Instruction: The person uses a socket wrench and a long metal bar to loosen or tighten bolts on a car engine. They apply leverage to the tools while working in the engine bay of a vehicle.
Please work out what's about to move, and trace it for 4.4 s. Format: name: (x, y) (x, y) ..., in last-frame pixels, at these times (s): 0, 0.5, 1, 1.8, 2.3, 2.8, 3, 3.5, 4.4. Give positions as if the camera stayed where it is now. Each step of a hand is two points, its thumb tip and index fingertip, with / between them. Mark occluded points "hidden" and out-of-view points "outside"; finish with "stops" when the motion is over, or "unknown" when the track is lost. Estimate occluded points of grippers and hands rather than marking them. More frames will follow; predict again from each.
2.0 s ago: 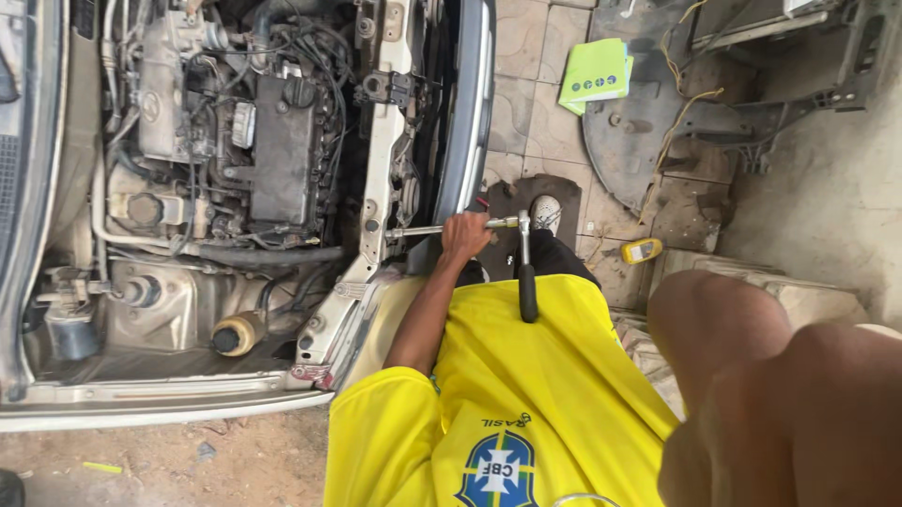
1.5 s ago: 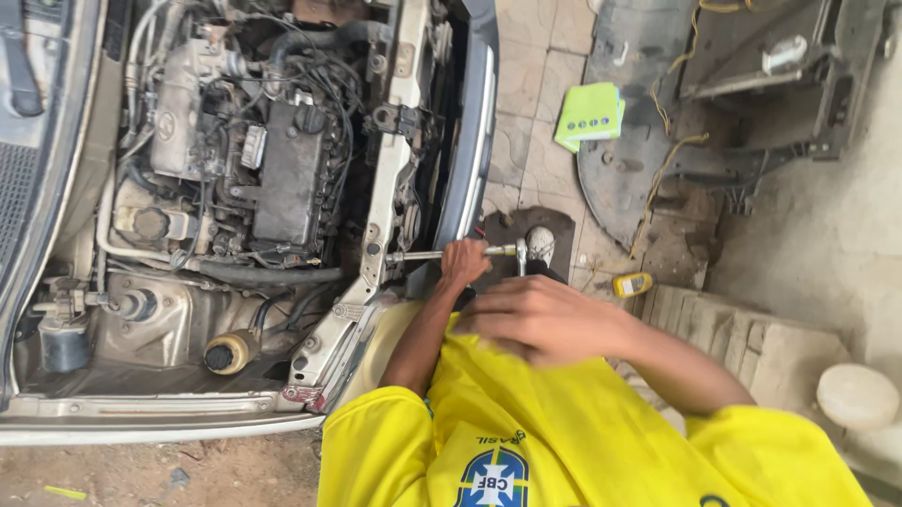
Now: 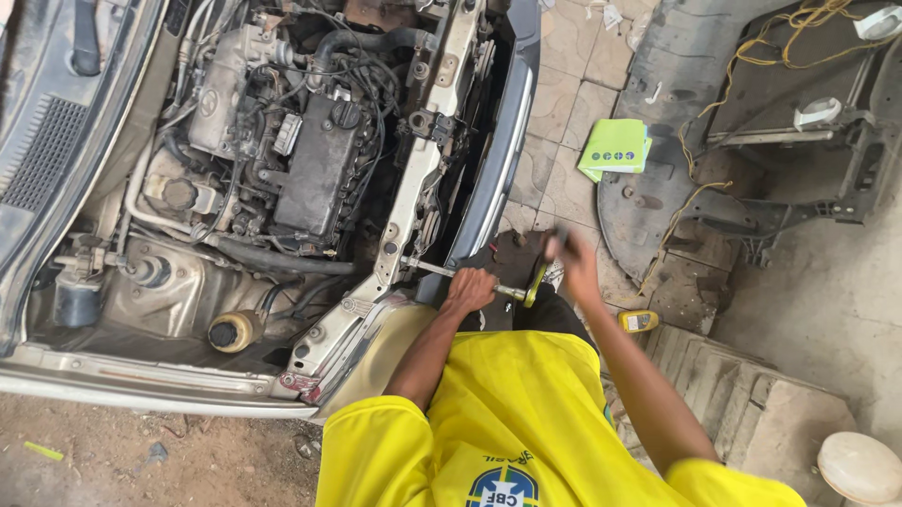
ratchet socket wrench with long extension bar: (521, 296) (526, 288) (525, 292) (522, 298) (515, 308) (519, 301) (517, 306) (571, 318) (585, 330)
left hand: (490, 287)/(489, 286) (490, 281)/(489, 282) (488, 285)/(483, 287) (487, 290)/(481, 288) (482, 294)/(479, 293) (481, 292)/(478, 291) (478, 292)/(478, 293) (433, 254)/(433, 242) (408, 243)/(390, 234)
right hand: (552, 246)/(548, 235) (535, 337)/(535, 312) (558, 197)/(554, 204) (565, 205)/(557, 212) (553, 303)/(552, 285) (558, 290)/(562, 269) (516, 346)/(525, 340) (604, 319)/(616, 322) (633, 310)/(643, 319)

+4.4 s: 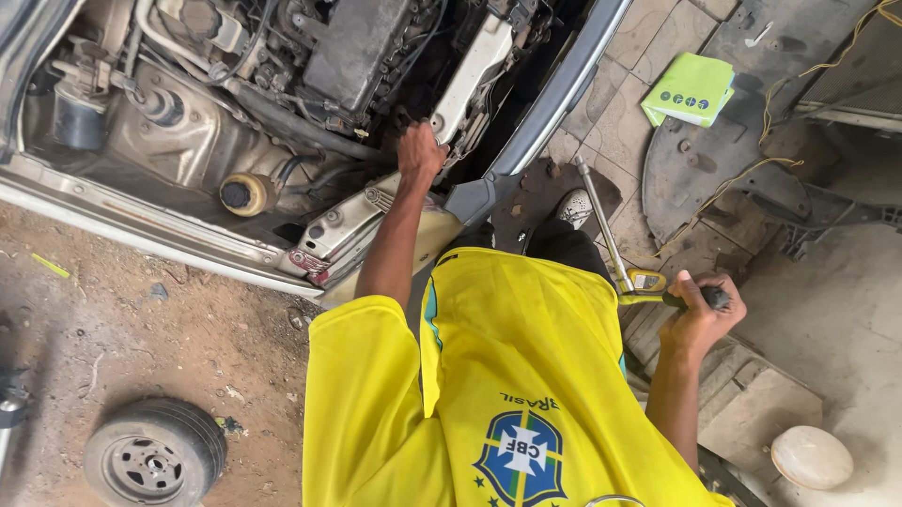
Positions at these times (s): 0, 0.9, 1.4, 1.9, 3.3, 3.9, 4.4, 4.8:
ratchet socket wrench with long extension bar: (624, 286) (634, 298) (625, 282) (626, 289) (581, 247) (561, 239) stops
left hand: (449, 149)/(430, 134) (458, 142)/(431, 119) (449, 131)/(447, 118) (449, 170)/(446, 165) (544, 225)/(538, 225) (524, 217)/(517, 219) (520, 220)/(515, 221) (515, 220)/(510, 221)
right hand: (684, 278)/(693, 289) (671, 277)/(681, 287) (671, 266)/(680, 277) (667, 274)/(675, 285) (627, 238)/(638, 242) (618, 196)/(631, 198) (642, 146)/(631, 149) (575, 281)/(582, 259)

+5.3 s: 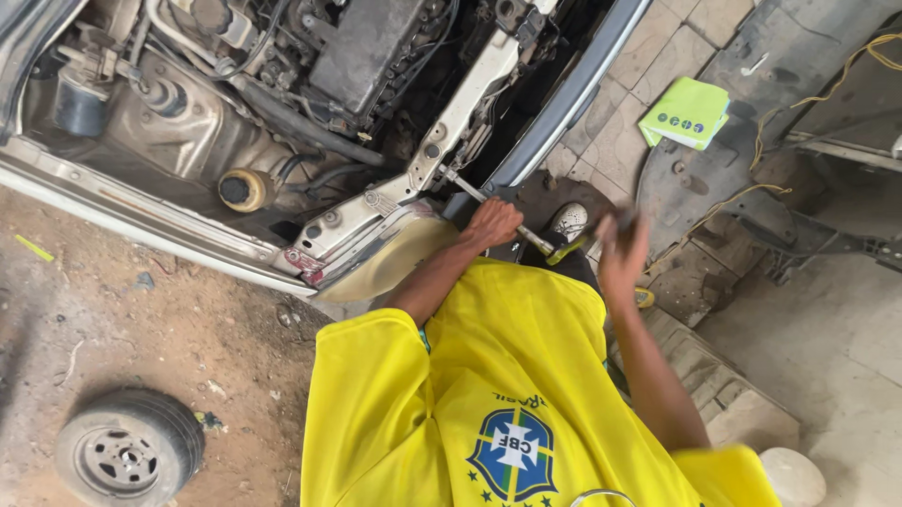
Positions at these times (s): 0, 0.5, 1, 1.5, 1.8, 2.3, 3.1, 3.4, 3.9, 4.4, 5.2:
left hand: (511, 230)/(507, 227) (510, 221)/(506, 221) (507, 227)/(504, 223) (504, 228)/(502, 223) (503, 225)/(499, 223) (502, 227)/(501, 226) (499, 230)/(499, 227) (505, 227)/(504, 222) (504, 220)/(502, 221) (505, 221)/(502, 217) (510, 211)/(509, 209)
right hand: (608, 224)/(619, 209) (635, 154)/(628, 154) (624, 208)/(625, 197) (566, 292)/(577, 280) (627, 207)/(625, 199) (550, 323)/(552, 305) (550, 305)/(560, 284) (617, 200)/(612, 199) (545, 309)/(553, 285) (622, 179)/(614, 182) (578, 201)/(566, 209)

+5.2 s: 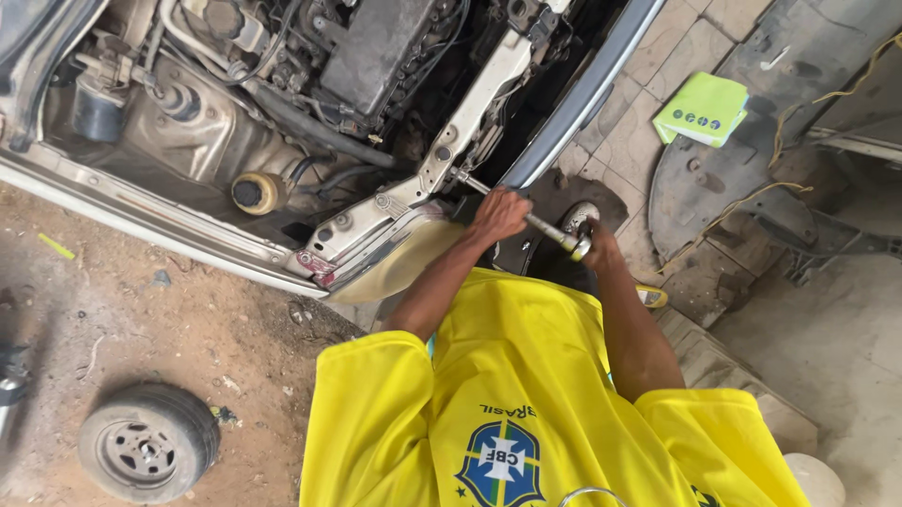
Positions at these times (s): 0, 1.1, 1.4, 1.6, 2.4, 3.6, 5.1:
ratchet socket wrench with long extension bar: (571, 245) (554, 256) (564, 244) (570, 254) (552, 258) (566, 250) (563, 248)
left hand: (520, 215)/(519, 212) (504, 224)/(503, 223) (506, 220)/(501, 221) (512, 220)/(508, 224) (510, 227)/(508, 227) (521, 223)/(514, 221) (507, 219)/(503, 217)
right hand: (589, 204)/(576, 213) (604, 253)/(615, 232) (609, 239)/(618, 214) (618, 254)/(630, 227) (628, 208)/(629, 197) (594, 218)/(592, 214) (578, 231)/(569, 232)

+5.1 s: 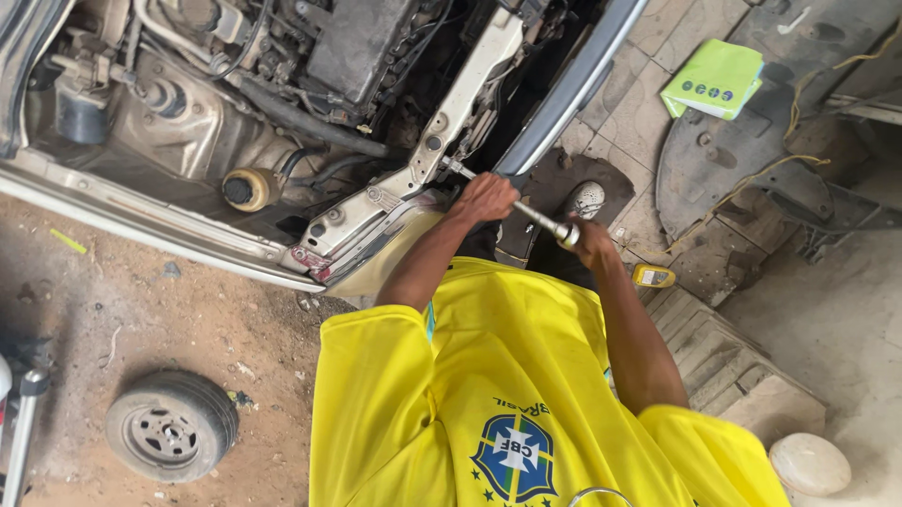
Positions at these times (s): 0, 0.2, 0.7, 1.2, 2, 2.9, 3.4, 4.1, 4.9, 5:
ratchet socket wrench with long extension bar: (562, 232) (559, 238) (552, 249) (543, 247) (546, 253) (554, 242) (556, 236) (550, 246) (548, 250) (540, 258)
left hand: (504, 204)/(500, 202) (502, 201)/(496, 201) (498, 211)/(496, 207) (492, 209)/(490, 209) (491, 209)/(492, 206) (492, 200)/(491, 198) (489, 199)/(487, 198) (485, 199)/(487, 198) (532, 240)/(527, 238) (523, 241)/(516, 243)
right hand: (578, 214)/(569, 215) (565, 221)/(557, 224) (554, 231)/(567, 227) (546, 260)/(552, 258) (566, 227)/(567, 228) (559, 219)/(555, 224) (563, 265)/(556, 251) (553, 222)/(549, 224) (558, 252)/(556, 247) (571, 233)/(569, 234)

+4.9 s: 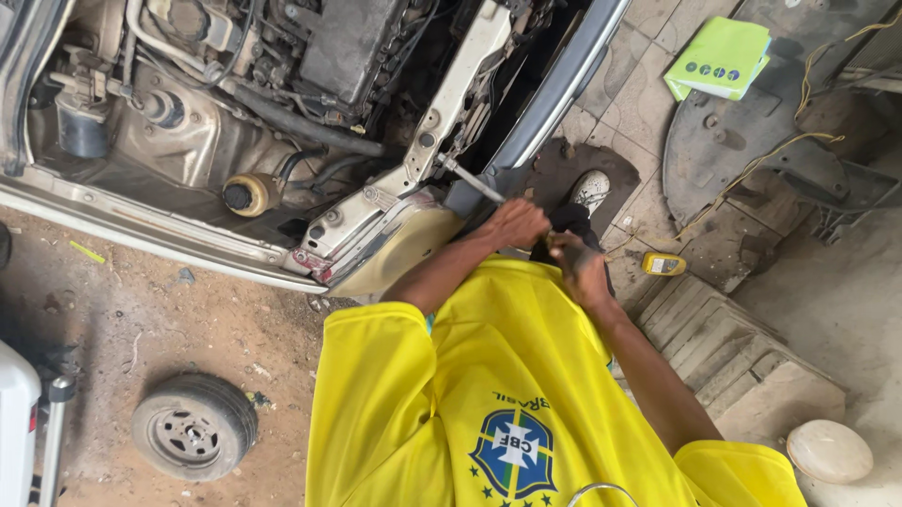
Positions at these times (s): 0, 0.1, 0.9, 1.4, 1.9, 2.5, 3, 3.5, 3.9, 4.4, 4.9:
ratchet socket wrench with long extension bar: (550, 239) (543, 248) (562, 227) (556, 230) (562, 230) (547, 240) (564, 228) (553, 239) (568, 215) (550, 238) (558, 232)
left hand: (533, 230)/(529, 228) (525, 231)/(518, 234) (529, 210)/(521, 210) (524, 213)/(517, 214) (518, 210)/(513, 208) (509, 213)/(503, 213) (509, 200)/(504, 198) (501, 205)/(499, 204) (505, 194)/(502, 189) (495, 200)/(492, 195) (500, 200)/(499, 198)
right hand: (559, 241)/(557, 236) (571, 221)/(570, 222) (565, 248)/(562, 243) (560, 210)/(556, 213) (559, 261)/(561, 255) (547, 218)/(541, 224) (560, 262)/(560, 254) (570, 200)/(561, 202) (563, 251)/(562, 252) (562, 204)/(559, 205) (578, 253)/(567, 240)

